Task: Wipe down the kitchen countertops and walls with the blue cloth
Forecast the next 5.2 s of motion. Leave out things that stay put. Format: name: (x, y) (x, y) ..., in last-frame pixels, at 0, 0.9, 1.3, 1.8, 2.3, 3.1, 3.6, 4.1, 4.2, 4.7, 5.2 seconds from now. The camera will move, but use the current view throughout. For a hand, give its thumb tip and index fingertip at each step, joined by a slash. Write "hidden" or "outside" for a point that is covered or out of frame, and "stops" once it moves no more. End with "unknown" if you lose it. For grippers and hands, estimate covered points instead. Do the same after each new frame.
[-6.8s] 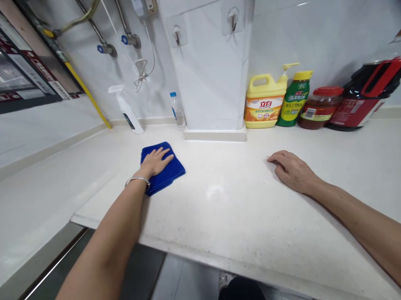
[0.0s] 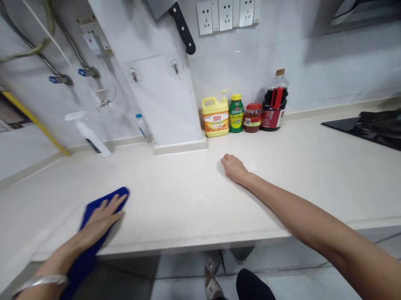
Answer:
blue cloth: (95, 233) (192, 220) (163, 193) (147, 197) (166, 227) (189, 205) (196, 194) (172, 188) (171, 190) (181, 186) (175, 189)
left hand: (122, 208)/(123, 197) (213, 203)/(215, 191) (171, 170)/(173, 167) (155, 178)/(149, 175) (185, 197)/(175, 186) (206, 183)/(204, 175) (201, 219)/(196, 196) (148, 191)/(153, 190) (148, 189)/(151, 188) (175, 206)/(165, 194) (159, 194)/(155, 195)

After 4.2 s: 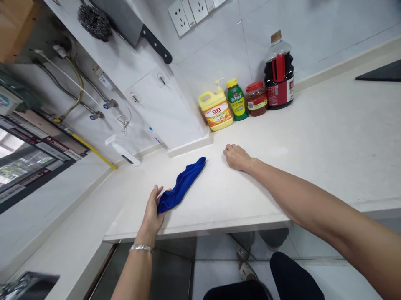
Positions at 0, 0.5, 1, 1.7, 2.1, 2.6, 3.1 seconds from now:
blue cloth: (180, 186) (186, 182) (183, 185) (184, 182) (202, 196) (199, 198) (201, 212)
left hand: (160, 187)/(165, 186) (181, 199)/(175, 190) (168, 191)/(169, 191) (176, 196)/(174, 192) (190, 203)/(193, 192) (156, 211)/(154, 202) (154, 238)/(155, 224)
right hand: (228, 157)/(226, 155) (228, 157)/(226, 155) (227, 157)/(226, 155) (228, 157)/(225, 156) (228, 156)/(225, 155) (193, 198)/(188, 182) (195, 221)/(195, 194)

